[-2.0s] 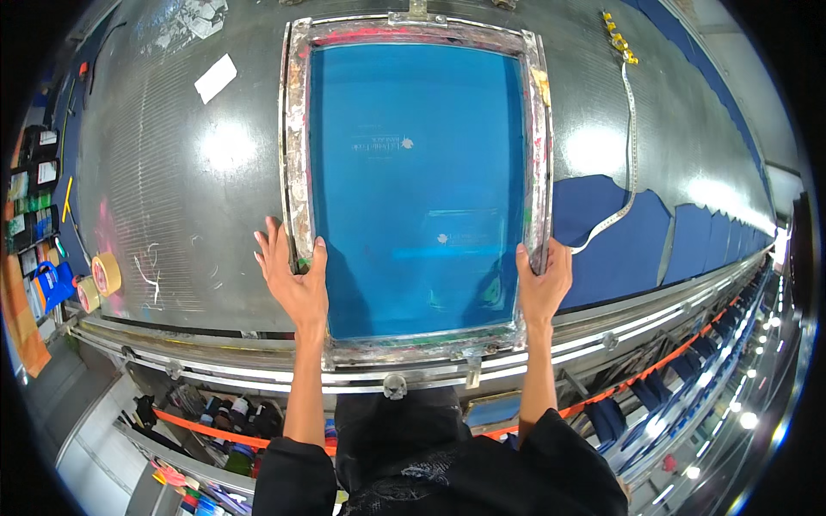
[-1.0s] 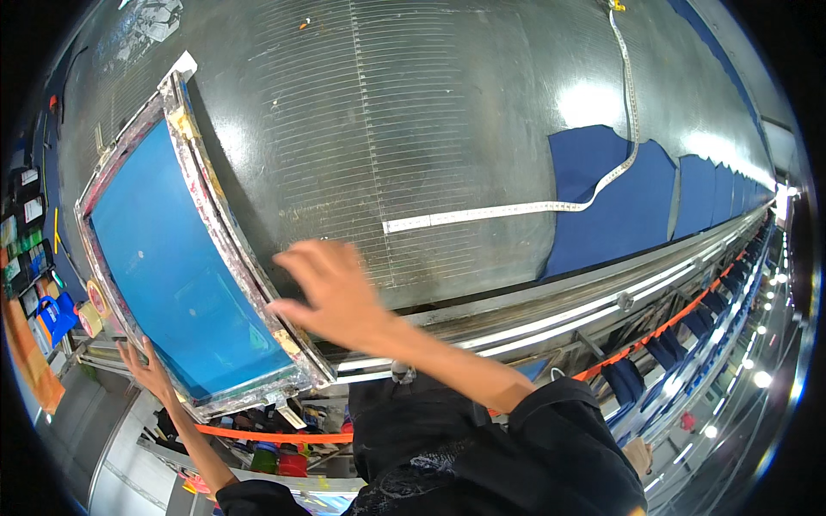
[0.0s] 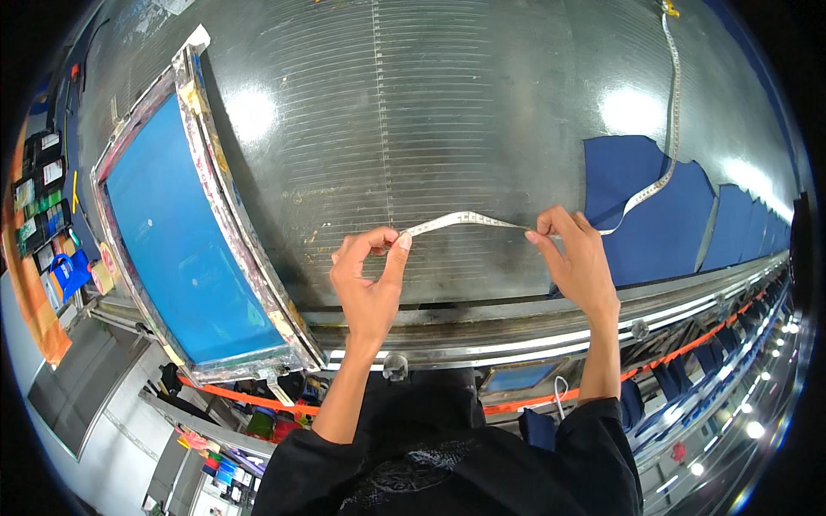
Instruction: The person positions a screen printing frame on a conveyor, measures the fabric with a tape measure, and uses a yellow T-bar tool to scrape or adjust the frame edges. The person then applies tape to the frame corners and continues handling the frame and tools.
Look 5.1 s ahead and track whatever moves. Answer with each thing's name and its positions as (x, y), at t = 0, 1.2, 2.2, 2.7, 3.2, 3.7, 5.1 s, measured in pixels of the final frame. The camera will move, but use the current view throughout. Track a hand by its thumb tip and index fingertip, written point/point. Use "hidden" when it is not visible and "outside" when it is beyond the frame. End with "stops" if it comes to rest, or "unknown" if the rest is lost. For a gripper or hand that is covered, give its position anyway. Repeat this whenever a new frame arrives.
white and yellow tape measure: (666, 178) (648, 162) (648, 158) (647, 160) (648, 159) (645, 165) (685, 181)
left hand: (406, 239)/(396, 237) (395, 212)/(387, 215) (394, 211)/(387, 222) (392, 210)/(385, 220) (392, 209)/(384, 219) (392, 210)/(381, 225) (384, 226)/(331, 200)
right hand: (531, 234)/(543, 231) (521, 204)/(524, 205) (522, 197)/(530, 206) (521, 200)/(529, 205) (520, 206)/(530, 207) (393, 262)/(400, 204) (496, 110)/(472, 118)

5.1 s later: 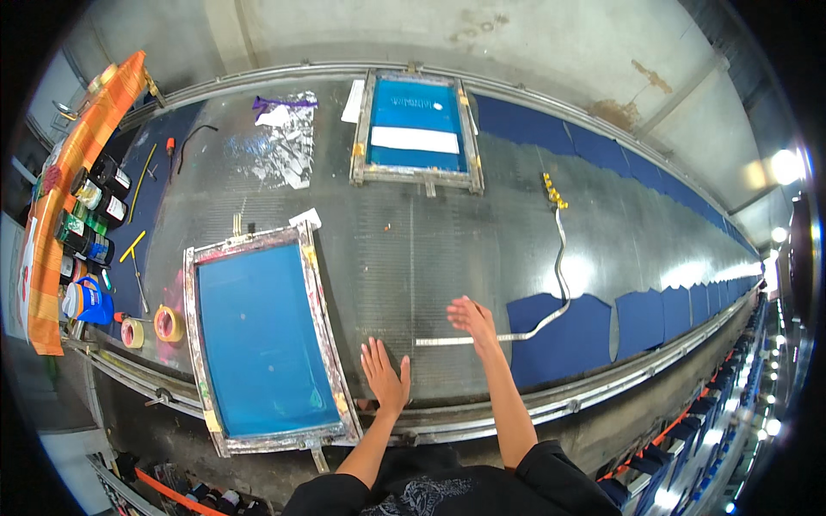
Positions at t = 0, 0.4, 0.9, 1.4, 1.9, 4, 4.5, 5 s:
blue mesh screen printing frame: (265, 338) (265, 338) (265, 338) (265, 338) (265, 338) (275, 336) (430, 306) (430, 318)
blue screen frame with white strip: (416, 129) (416, 129) (422, 117) (462, 104) (476, 88) (477, 127) hidden hidden
left hand: (406, 359)/(377, 341) (407, 363)/(381, 346) (406, 367)/(379, 350) (407, 366)/(380, 350) (407, 367)/(381, 350) (218, 376)/(213, 379) (362, 346)/(343, 335) (364, 356)/(341, 341)
right hand: (466, 297)/(454, 302) (441, 183)/(436, 196) (438, 150)/(434, 155) (512, 140)/(508, 143) (507, 110)/(507, 112) (331, 364)/(356, 358) (499, 342)/(515, 329) (494, 353)/(511, 340)

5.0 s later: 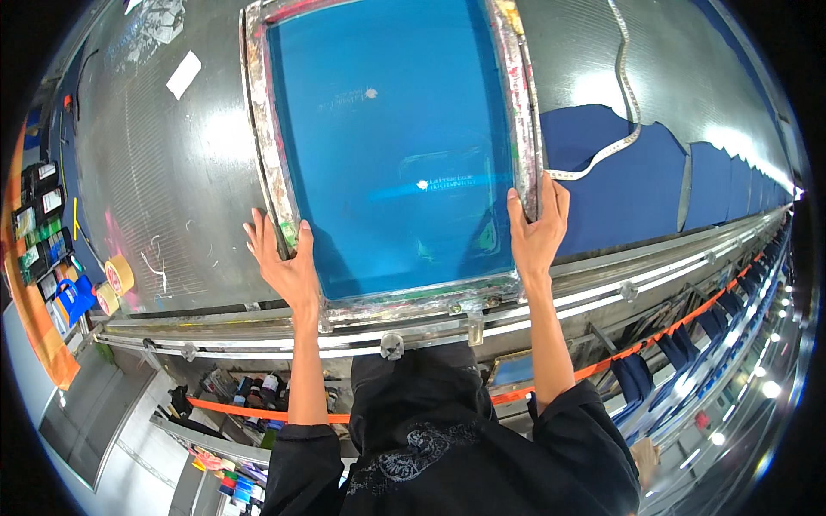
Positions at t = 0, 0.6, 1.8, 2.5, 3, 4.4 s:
blue mesh screen printing frame: (394, 144) (396, 163) (392, 167) (390, 163) (396, 155) (397, 145)
left hand: (304, 227)/(269, 213) (302, 228)/(266, 212) (307, 231)/(267, 213) (307, 231)/(268, 213) (305, 228)/(268, 211) (329, 209)/(269, 205)

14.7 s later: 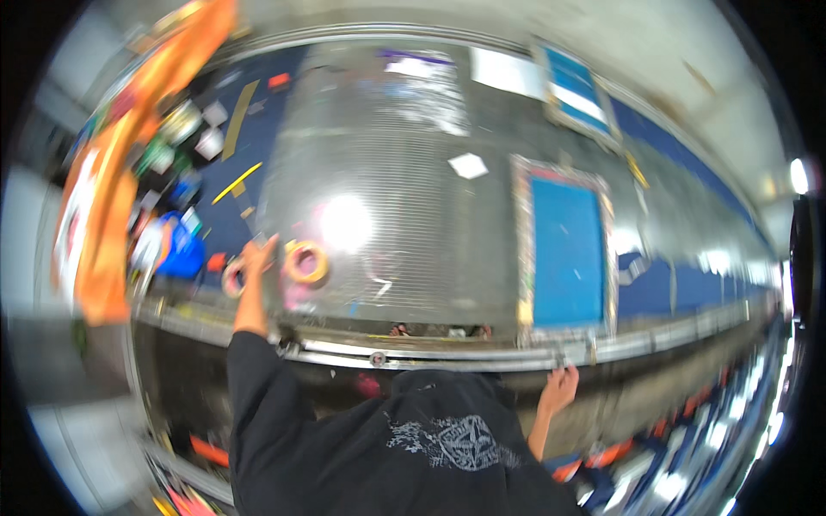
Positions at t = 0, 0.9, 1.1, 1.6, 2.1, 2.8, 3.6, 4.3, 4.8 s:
yellow T-handle wrench: (244, 206) (553, 255) (658, 394) (681, 371) (665, 340) (669, 330) (659, 342) (645, 335) (642, 333)
left hand: (279, 237)/(264, 250) (473, 333)/(474, 332) (578, 409)/(561, 414) (567, 366)/(568, 325) (552, 366)/(568, 331) (665, 331)/(668, 312) (648, 351)/(636, 352) (625, 348)/(632, 324) (631, 323)/(630, 320)
right hand: (562, 371)/(567, 366) (625, 353)/(653, 339) (659, 377)/(664, 362) (673, 376)/(671, 384) (659, 340)/(657, 351) (654, 338)/(652, 343) (656, 321)/(653, 323) (640, 350)/(647, 333) (634, 326)/(645, 318)

